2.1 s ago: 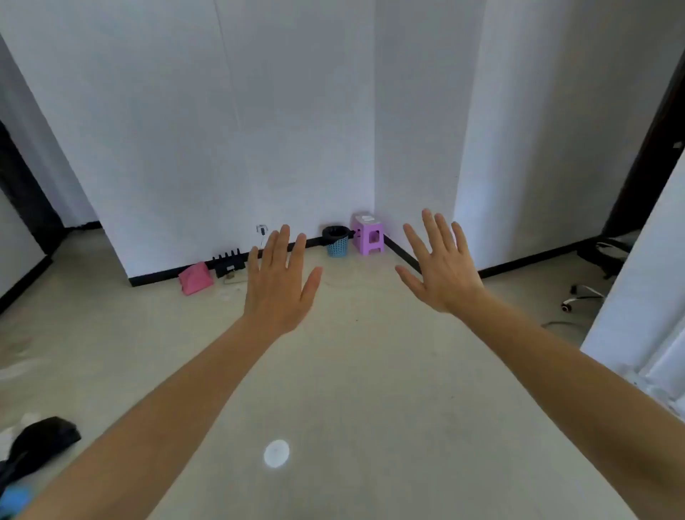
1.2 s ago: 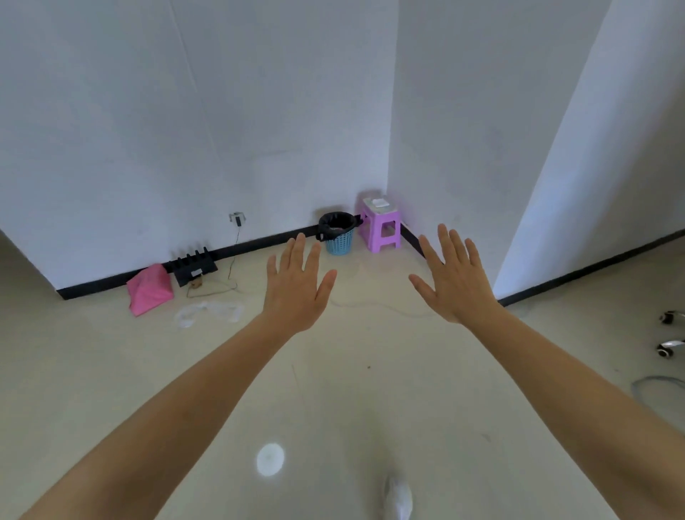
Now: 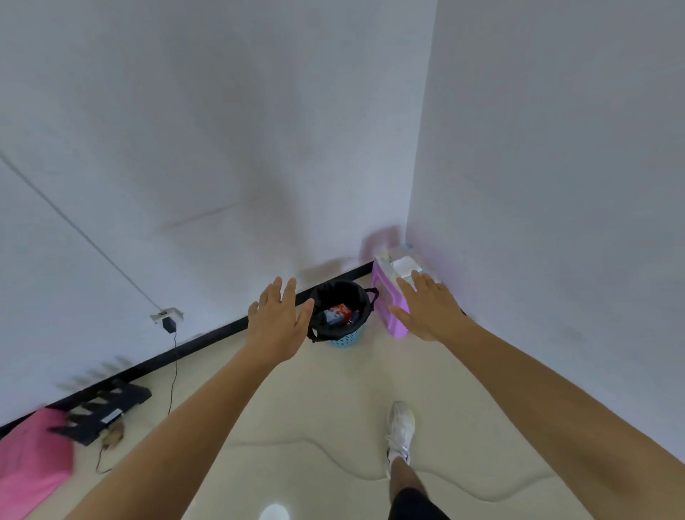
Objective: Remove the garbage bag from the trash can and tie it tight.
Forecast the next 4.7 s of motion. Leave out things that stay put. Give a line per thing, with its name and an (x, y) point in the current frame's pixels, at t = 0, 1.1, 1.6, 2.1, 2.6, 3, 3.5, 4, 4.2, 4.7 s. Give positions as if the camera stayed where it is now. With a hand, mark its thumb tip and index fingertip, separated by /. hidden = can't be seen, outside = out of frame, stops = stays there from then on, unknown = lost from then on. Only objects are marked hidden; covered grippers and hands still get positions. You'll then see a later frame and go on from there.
black garbage bag with trash: (340, 309) (340, 309) (331, 311) (335, 319) (330, 312) (325, 309) (331, 309) (336, 308) (332, 314) (330, 318)
left hand: (308, 299)/(290, 277) (307, 323)/(301, 334) (297, 313)/(300, 314) (332, 312)/(335, 304) (320, 290)/(321, 284) (313, 280)/(313, 276) (323, 303)/(308, 288) (335, 297)/(311, 285) (322, 290)/(325, 290) (313, 290)/(319, 294)
right hand: (393, 303)/(402, 276) (362, 298)/(378, 301) (358, 307)/(360, 308) (360, 330)/(361, 334) (367, 304)/(366, 306) (354, 291)/(357, 296) (352, 305)/(374, 300) (348, 315)/(358, 315) (340, 316)/(357, 304) (343, 300)/(346, 298)

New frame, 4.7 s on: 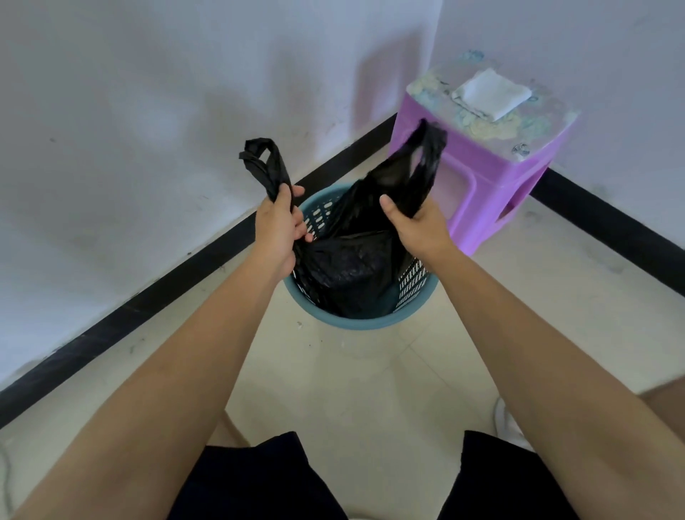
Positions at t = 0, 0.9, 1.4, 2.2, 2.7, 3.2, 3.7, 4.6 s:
black garbage bag with trash: (355, 255) (348, 271) (354, 285) (353, 310) (363, 307) (358, 306) stops
left hand: (286, 188)/(303, 197) (323, 204)/(324, 194) (311, 216)/(324, 226) (354, 256)/(355, 271) (359, 255)/(350, 276) (343, 246)/(358, 246) (334, 252)/(328, 262) (319, 242)/(312, 254)
right hand: (379, 198)/(383, 192) (372, 236)/(389, 260) (403, 233)/(410, 260) (374, 288)/(371, 283) (391, 214)/(378, 232) (392, 234)/(409, 244) (369, 283)/(361, 254) (368, 292)/(354, 307)

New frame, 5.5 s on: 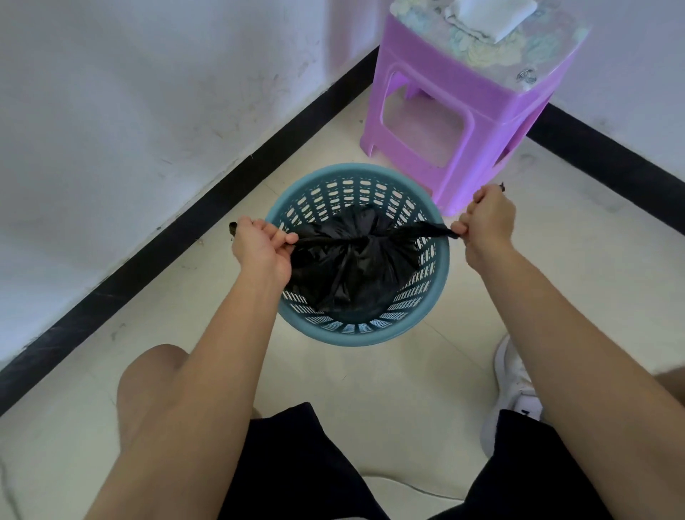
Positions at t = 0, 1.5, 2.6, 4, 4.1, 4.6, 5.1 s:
black garbage bag with trash: (353, 263) (356, 275) (351, 278) (372, 280) (373, 282) (365, 280) (355, 285)
left hand: (253, 221)/(262, 234) (336, 245)/(337, 241) (327, 221)/(342, 220) (333, 230)/(348, 225) (327, 232)/(345, 231) (341, 255)/(318, 253) (333, 260)/(321, 260)
right hand: (477, 201)/(477, 202) (359, 239)/(367, 228) (368, 237)/(373, 247) (382, 189)/(376, 194) (390, 203)/(385, 207) (392, 242)/(392, 250) (346, 263)/(338, 250)

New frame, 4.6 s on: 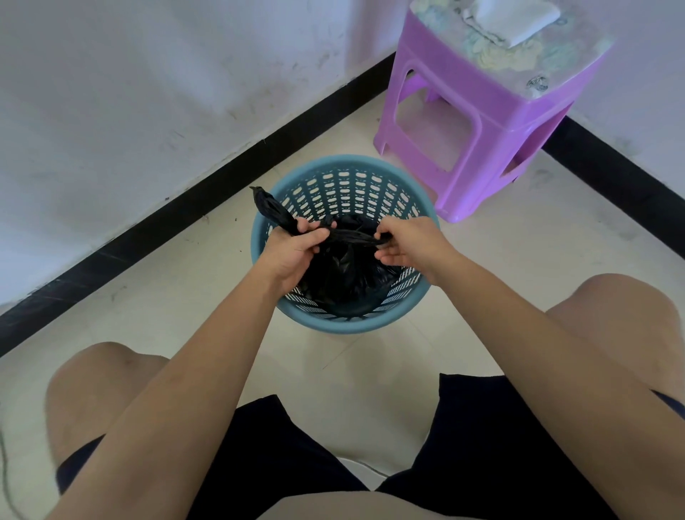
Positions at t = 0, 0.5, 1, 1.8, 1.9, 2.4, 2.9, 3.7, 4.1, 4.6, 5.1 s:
black garbage bag with trash: (348, 268) (337, 272) (330, 275) (330, 279) (331, 279) (335, 274) (337, 269) (345, 229) (327, 139) hidden hidden
left hand: (327, 241)/(303, 235) (319, 245)/(304, 241) (300, 237)/(293, 234) (311, 248)/(307, 232) (311, 251)/(304, 237) (313, 249)/(303, 241) (301, 225)/(305, 227) (300, 201)/(302, 200) (260, 96)/(274, 92) unknown
right hand: (379, 234)/(378, 243) (332, 249)/(327, 237) (318, 243)/(320, 237) (332, 262)/(335, 263) (336, 261)/(337, 260) (336, 242)/(333, 237) (369, 240)/(377, 241) (379, 199)/(392, 207) (383, 90)/(397, 116) unknown

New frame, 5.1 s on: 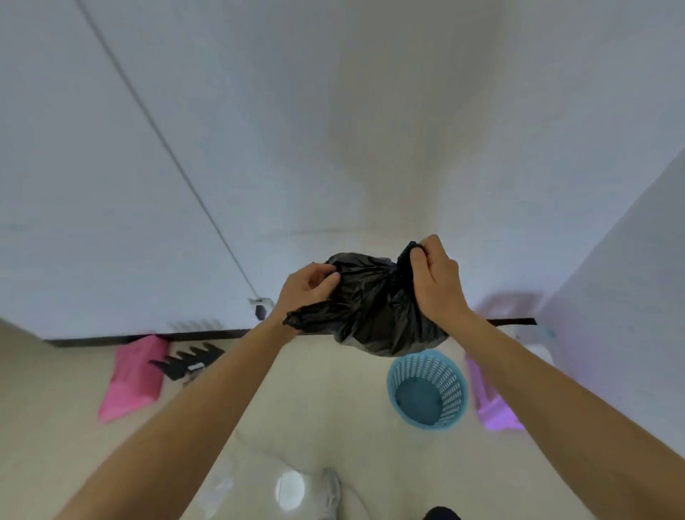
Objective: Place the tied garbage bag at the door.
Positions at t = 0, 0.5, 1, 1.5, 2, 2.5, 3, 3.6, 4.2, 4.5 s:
black garbage bag with trash: (377, 303) (165, 423) outside outside outside outside outside outside outside outside
left hand: (337, 276)/(339, 275) (24, 453)/(22, 453) outside outside outside outside outside outside outside outside
right hand: (416, 249)/(416, 262) (52, 381)/(68, 385) outside outside outside outside outside outside outside outside

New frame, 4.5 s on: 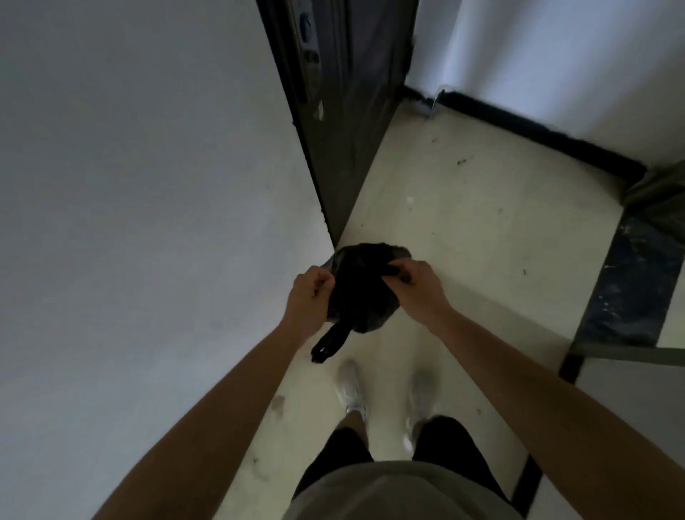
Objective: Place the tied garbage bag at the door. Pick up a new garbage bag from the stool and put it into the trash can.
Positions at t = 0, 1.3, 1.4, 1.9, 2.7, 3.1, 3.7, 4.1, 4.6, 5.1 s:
black garbage bag with trash: (363, 287) (340, 321) (340, 321) (340, 321) hidden hidden hidden hidden hidden hidden
left hand: (327, 282)/(332, 287) (326, 290)/(307, 280) (323, 296)/(297, 283) outside unknown
right hand: (383, 275)/(381, 270) (364, 272)/(368, 251) (362, 274)/(365, 244) (144, 464)/(81, 385) unknown

